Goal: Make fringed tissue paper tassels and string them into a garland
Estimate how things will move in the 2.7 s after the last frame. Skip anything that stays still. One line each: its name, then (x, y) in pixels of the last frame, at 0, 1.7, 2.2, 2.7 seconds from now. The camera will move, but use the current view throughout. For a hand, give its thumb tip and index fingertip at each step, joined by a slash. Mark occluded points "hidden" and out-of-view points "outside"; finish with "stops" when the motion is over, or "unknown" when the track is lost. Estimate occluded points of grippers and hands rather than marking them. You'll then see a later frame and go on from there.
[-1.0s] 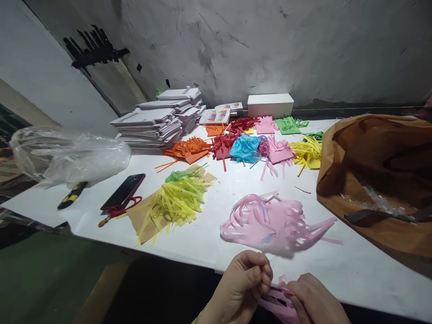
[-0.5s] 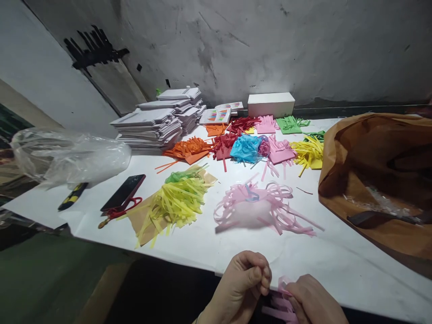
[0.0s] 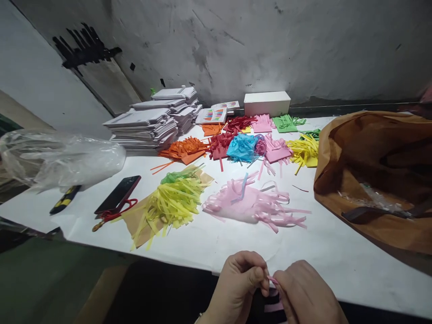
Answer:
pink tissue paper strips: (274, 295) (276, 292) (278, 286) (279, 288)
left hand: (265, 271)/(263, 268) (273, 296)/(284, 295) (275, 304)/(283, 304) (274, 297)/(281, 296)

